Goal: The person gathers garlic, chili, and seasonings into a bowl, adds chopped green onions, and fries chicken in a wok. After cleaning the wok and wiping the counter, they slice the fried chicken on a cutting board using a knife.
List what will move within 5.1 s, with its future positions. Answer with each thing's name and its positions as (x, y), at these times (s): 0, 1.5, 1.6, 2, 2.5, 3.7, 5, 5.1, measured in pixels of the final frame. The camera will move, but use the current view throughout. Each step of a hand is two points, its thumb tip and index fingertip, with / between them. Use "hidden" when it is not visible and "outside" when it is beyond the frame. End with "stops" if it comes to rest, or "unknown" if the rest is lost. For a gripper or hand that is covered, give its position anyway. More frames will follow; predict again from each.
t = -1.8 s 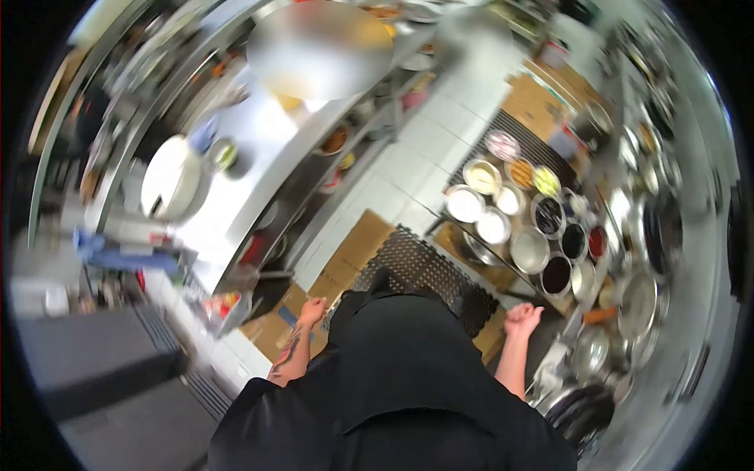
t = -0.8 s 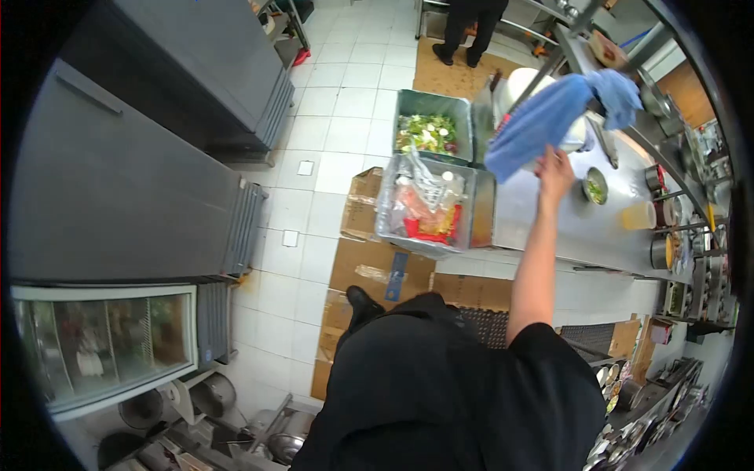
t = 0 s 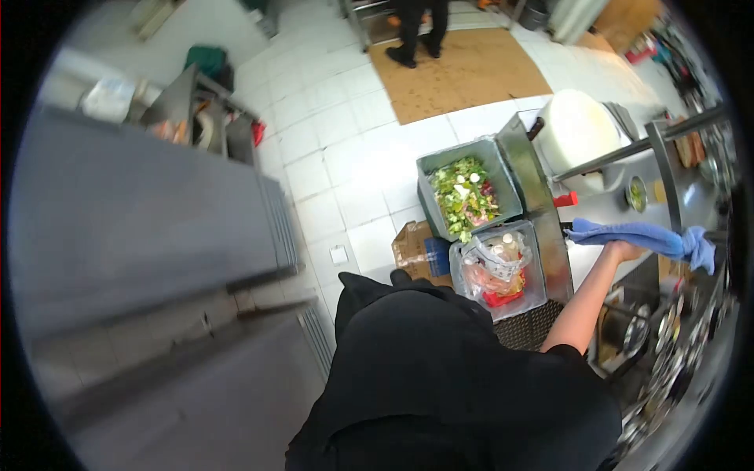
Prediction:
black-handled chef's knife: (543, 122) (604, 169) (601, 181) (609, 180) (509, 100) (475, 106) (457, 105) (474, 109)
small blue wiping cloth: (612, 136) (612, 136) (612, 136) (612, 136) (612, 136) (608, 132) (540, 138) (528, 127)
gray rag: (622, 120) (622, 120) (622, 120) (622, 120) (641, 122) (638, 127) stops
left hand: (347, 374)/(350, 375) (454, 31)/(451, 34) (493, 32)/(492, 33) (612, 91)/(619, 98) (632, 133)/(637, 140) (603, 117)/(608, 123) (554, 122)/(555, 128) (538, 99)/(541, 107)
right hand: (647, 234)/(644, 224) (590, 151)/(599, 155) (589, 166)/(601, 174) (600, 153)/(612, 164) (528, 59)/(535, 76) (480, 54)/(489, 72) (461, 69)/(458, 83) (476, 74)/(474, 90)

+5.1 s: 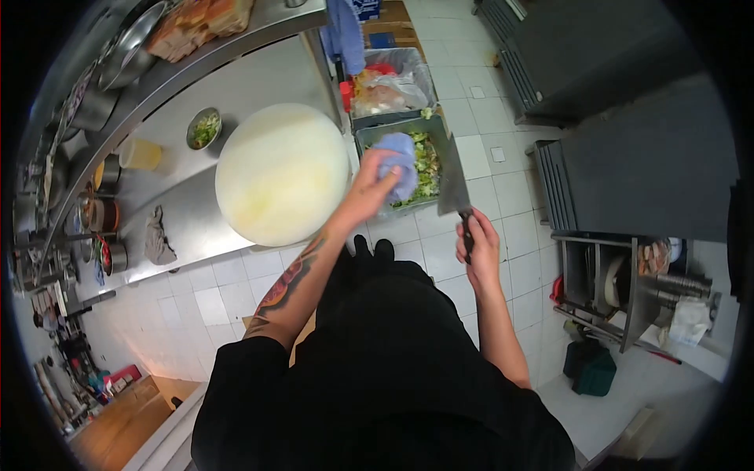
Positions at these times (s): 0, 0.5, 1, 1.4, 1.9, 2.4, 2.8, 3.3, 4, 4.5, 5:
black-handled chef's knife: (456, 194) (474, 218) (508, 233) (502, 283) (297, 167) stops
small blue wiping cloth: (398, 164) (468, 165) (484, 212) (366, 193) (207, 212) stops
steel colander of fried chicken: (89, 205) (89, 205) (89, 205) (89, 205) (89, 205) (89, 205) (89, 205) (94, 204) (100, 203) (86, 209) (84, 284)
left hand: (403, 174)/(402, 164) (459, 173)/(461, 159) (472, 212)/(485, 205) (330, 195)/(326, 180) (181, 263)/(167, 246) (164, 313)/(163, 308) (100, 285)/(99, 281) (83, 217)/(82, 217) (88, 210)/(89, 208) (78, 220)/(77, 215) (80, 299)/(83, 296)
right hand: (473, 217)/(468, 205) (491, 244)/(480, 228) (503, 269)/(500, 254) (488, 281)/(495, 264) (301, 202)/(303, 181) (188, 210)/(186, 204) (154, 256)/(153, 246) (148, 275)/(150, 268) (192, 336)/(197, 334) (188, 324)/(194, 322) (199, 266)/(199, 253)

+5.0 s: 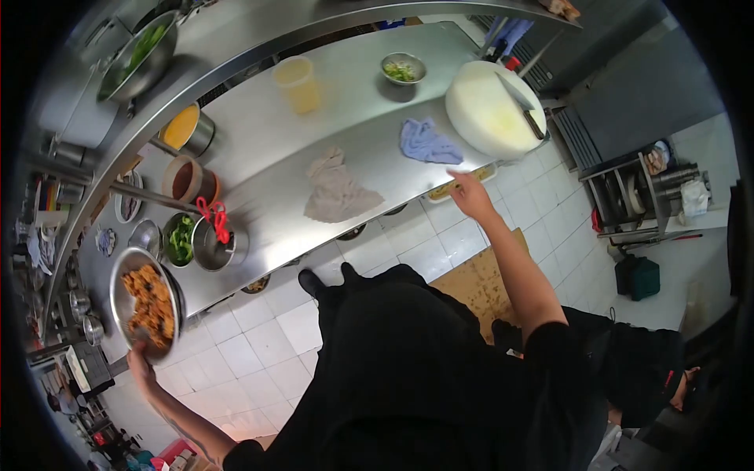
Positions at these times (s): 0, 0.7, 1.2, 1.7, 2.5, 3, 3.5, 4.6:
black-handled chef's knife: (521, 102) (519, 98) (512, 99) (515, 109) (507, 105) (504, 107) (510, 105) (525, 117)
steel colander of fried chicken: (146, 305) (402, 156) (440, 157) (436, 132) (444, 127) (436, 133) stops
fried chicken piece: hidden hidden hidden hidden hidden hidden (428, 141) (514, 108)
left hand: (139, 337)/(141, 332) (372, 180)/(371, 178) (447, 192)/(438, 191) (459, 172)/(455, 187) (414, 141)/(398, 131) (430, 142)/(417, 141) (424, 135)/(409, 130) (513, 117)/(510, 107)
right hand: (449, 187)/(449, 172) (512, 110)/(513, 101) (532, 112)/(527, 98) (539, 120)/(530, 108) (537, 112)/(528, 101) (536, 115)/(528, 105) (541, 117)/(532, 108) (560, 117)/(553, 110)

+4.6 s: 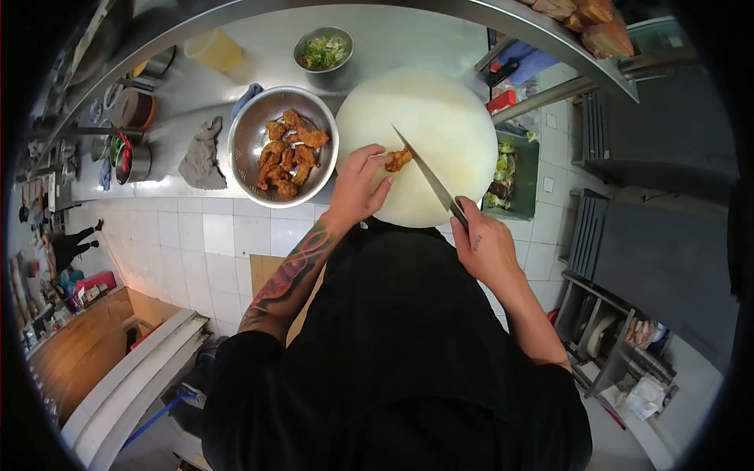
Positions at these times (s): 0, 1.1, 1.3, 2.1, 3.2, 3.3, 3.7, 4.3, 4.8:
black-handled chef's knife: (432, 179) (432, 190) (434, 191) (432, 187) (427, 177) (427, 186) (424, 187) (389, 133) (466, 164)
fried chicken piece: (398, 160) (400, 158) (400, 158) (404, 154) (398, 157) (398, 156) (399, 153) (397, 157) (413, 115)
left hand: (388, 172)/(388, 156) (393, 167)/(392, 159) (392, 166)/(391, 158) (396, 169)/(399, 161) (387, 171)/(388, 162) (388, 171)/(389, 162) (392, 168)/(395, 162) (387, 171)/(389, 162) (412, 126)/(416, 114)
right hand: (459, 218)/(464, 200) (458, 228)/(464, 204) (459, 230)/(465, 206) (460, 226)/(466, 204) (458, 217)/(464, 196) (458, 225)/(463, 204) (452, 222)/(460, 213) (415, 159)/(428, 159) (475, 192)/(477, 191)

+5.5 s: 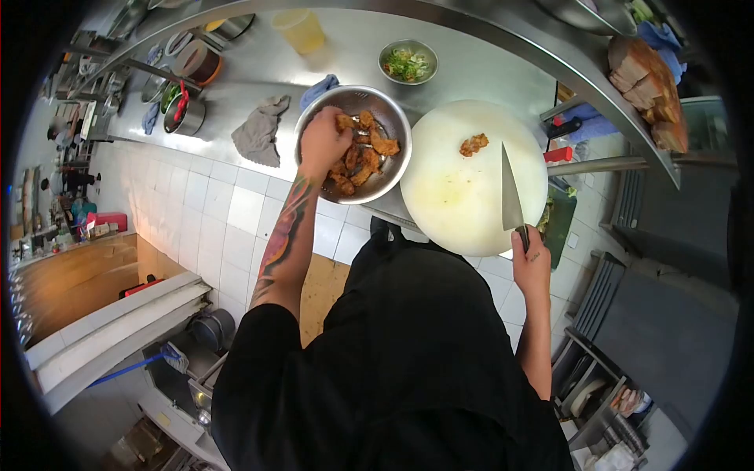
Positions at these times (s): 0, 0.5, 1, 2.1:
black-handled chef's knife: (512, 200) (492, 221) (482, 220) (474, 219)
fried chicken piece: (344, 122) (453, 190) (456, 186) (453, 194)
left hand: (349, 126)/(338, 109) (444, 197)/(454, 183) (445, 199)/(454, 194) (442, 196)/(446, 192)
right hand: (517, 233)/(523, 224) (507, 257)/(514, 244) (500, 251)/(510, 248) (495, 253)/(505, 248)

